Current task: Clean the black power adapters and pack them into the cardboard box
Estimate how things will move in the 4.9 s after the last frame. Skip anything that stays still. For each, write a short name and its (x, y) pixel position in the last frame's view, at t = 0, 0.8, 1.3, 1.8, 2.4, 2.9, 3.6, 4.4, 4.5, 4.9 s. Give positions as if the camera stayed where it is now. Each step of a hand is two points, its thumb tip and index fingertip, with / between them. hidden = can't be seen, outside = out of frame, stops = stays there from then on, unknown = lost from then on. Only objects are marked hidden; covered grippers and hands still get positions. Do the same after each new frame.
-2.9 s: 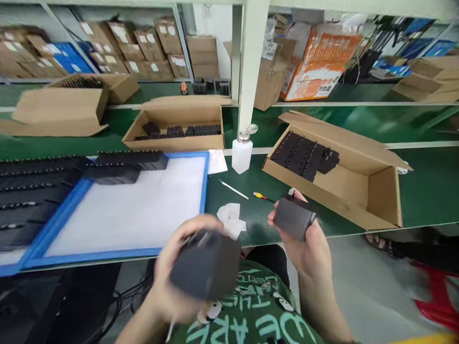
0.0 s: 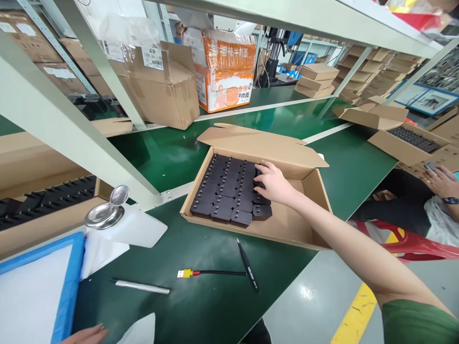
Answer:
black tweezers: (247, 265) (247, 265) (247, 265) (247, 265) (247, 265) (247, 265) (247, 265) (241, 258) (243, 255) outside
right hand: (257, 187)/(254, 184) (263, 175)/(255, 172) (275, 193)/(261, 198) unknown

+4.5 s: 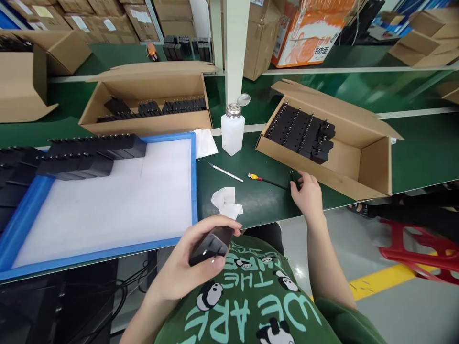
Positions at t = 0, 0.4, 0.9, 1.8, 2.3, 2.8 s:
black power adapter: (211, 247) (232, 245) (234, 245) (236, 246) (237, 246) (229, 239)
black tweezers: (295, 179) (320, 203) (325, 232) (331, 255) (331, 255) (342, 205)
left hand: (225, 257)/(238, 229) (253, 262)/(260, 231) (255, 257)/(259, 236) (253, 256)/(258, 238) (254, 256)/(257, 238) (250, 243)/(251, 227)
right hand: (294, 181)/(296, 175) (312, 194)/(309, 194) (296, 241)/(281, 230) (279, 246)/(265, 237) (281, 245)/(263, 237) (312, 199)/(300, 193)

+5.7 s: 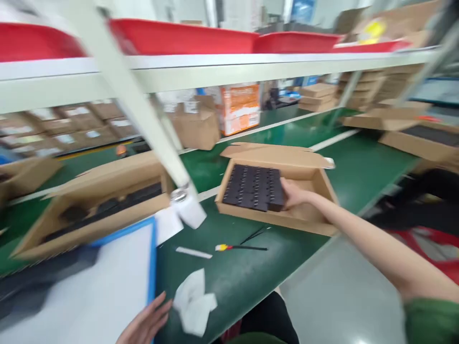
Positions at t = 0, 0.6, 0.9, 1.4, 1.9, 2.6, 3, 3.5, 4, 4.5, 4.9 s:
white cleaning cloth: (194, 301) (194, 301) (194, 301) (207, 267) (237, 273) (228, 238) (233, 239) (236, 235) (258, 257) (249, 274) (254, 264)
row of black power adapters: hidden outside (1, 320) outside outside (208, 292) (206, 300) (196, 307) (196, 307) (204, 305) (208, 304)

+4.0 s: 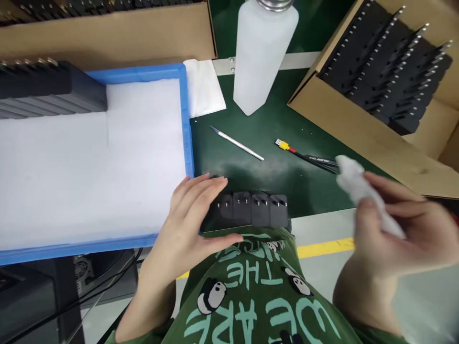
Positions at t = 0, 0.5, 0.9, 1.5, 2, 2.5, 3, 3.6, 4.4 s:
white cleaning cloth: (364, 194) (320, 200) (325, 191) (329, 200) (289, 201) (288, 214) (311, 194) (317, 214) (317, 214)
row of black power adapters: (251, 210) (253, 207) (258, 208) (258, 208) (259, 205) (258, 203) (259, 205) (243, 211) (243, 211)
left hand: (240, 230)/(229, 183) (279, 214)/(278, 193) (288, 230)/(283, 186) (249, 221)/(248, 182) (273, 216)/(279, 193) stops
right hand: (352, 196)/(372, 216) (318, 211)/(329, 228) (331, 195)/(338, 202) (318, 203)/(320, 192) (299, 221)/(286, 206) (291, 229)/(281, 206) (309, 205)/(314, 177) unknown

